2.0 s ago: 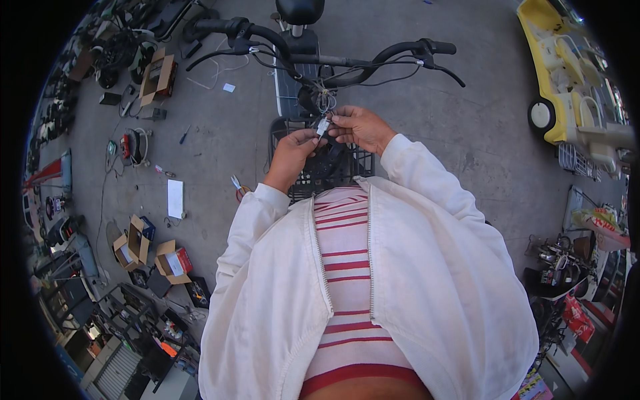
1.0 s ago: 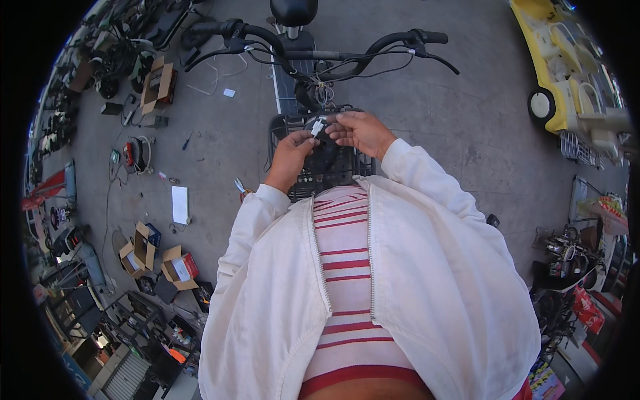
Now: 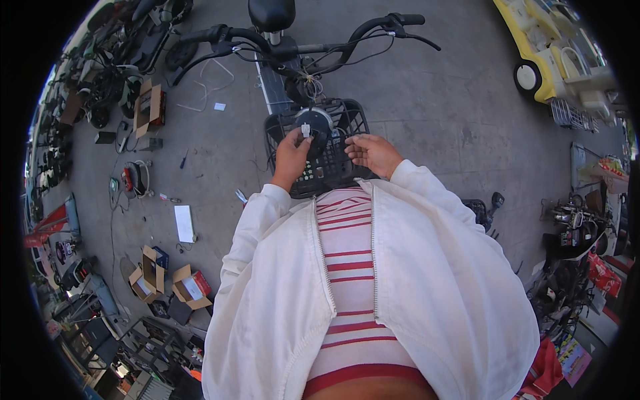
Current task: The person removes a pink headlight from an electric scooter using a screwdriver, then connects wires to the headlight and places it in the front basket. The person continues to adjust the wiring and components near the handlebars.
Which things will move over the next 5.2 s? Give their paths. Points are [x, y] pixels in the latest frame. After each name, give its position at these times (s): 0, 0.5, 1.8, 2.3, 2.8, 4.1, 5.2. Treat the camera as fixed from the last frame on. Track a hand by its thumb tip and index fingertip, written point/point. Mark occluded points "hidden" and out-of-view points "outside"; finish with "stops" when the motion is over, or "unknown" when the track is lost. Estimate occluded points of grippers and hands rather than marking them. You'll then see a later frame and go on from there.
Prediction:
black round headlight with white connector: [314, 132] [312, 130] [314, 129] [313, 131] [315, 130] [325, 145] [314, 147]
left hand: [310, 139]/[308, 131] [307, 139]/[306, 130] [301, 133]/[298, 126] [303, 133]/[300, 129] [305, 135]/[306, 130] [319, 141]/[321, 133] [309, 140]/[308, 136]
right hand: [356, 138]/[347, 142] [394, 154]/[389, 159] [426, 222]/[426, 225] [435, 225]/[434, 227] [436, 211]/[436, 211] [337, 124]/[331, 126] [329, 122]/[322, 121]

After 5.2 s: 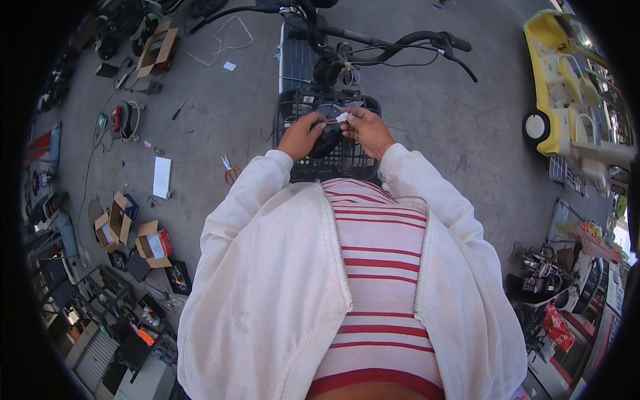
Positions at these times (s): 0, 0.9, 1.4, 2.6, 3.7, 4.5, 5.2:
left hand: [323, 126]/[323, 122] [335, 124]/[336, 122] stops
right hand: [349, 115]/[341, 111] [355, 89]/[350, 92] [351, 93]/[344, 92] [355, 94]/[349, 91] stops

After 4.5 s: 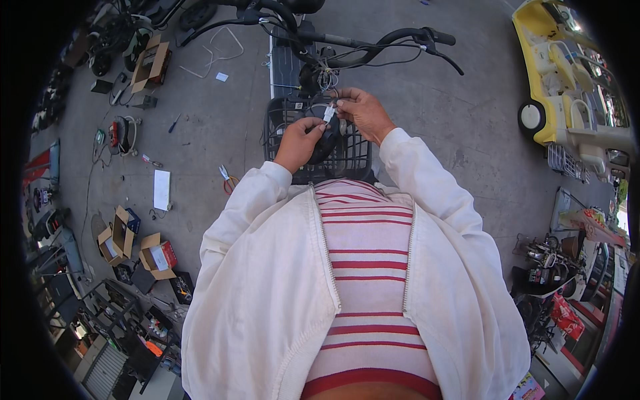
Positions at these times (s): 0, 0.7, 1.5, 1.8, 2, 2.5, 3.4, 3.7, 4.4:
right hand: [340, 101]/[334, 96] [342, 98]/[336, 95] [350, 99]/[344, 92] [352, 98]/[346, 94] [354, 98]/[347, 98] [351, 104]/[344, 104] [332, 116]/[326, 114] stops

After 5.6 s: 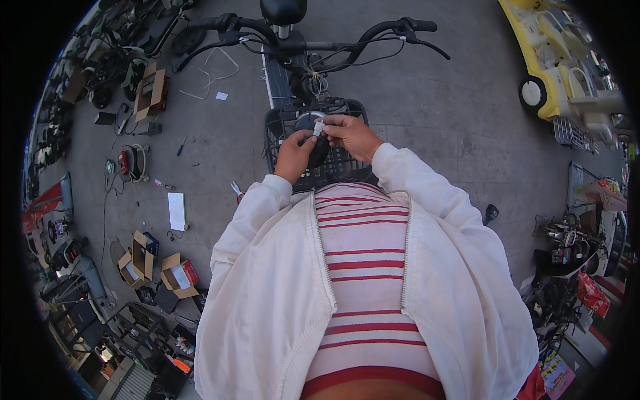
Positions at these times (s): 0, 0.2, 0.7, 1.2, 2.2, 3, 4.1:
left hand: [315, 139]/[316, 136] [314, 138]/[315, 136] [315, 139]/[316, 138] [313, 141]/[317, 136] [301, 135]/[308, 136] stops
right hand: [326, 126]/[318, 124] [327, 124]/[319, 123] [325, 125]/[319, 125] [328, 121]/[323, 124] [349, 122]/[341, 123] [325, 154]/[324, 137] [383, 197]/[384, 194]

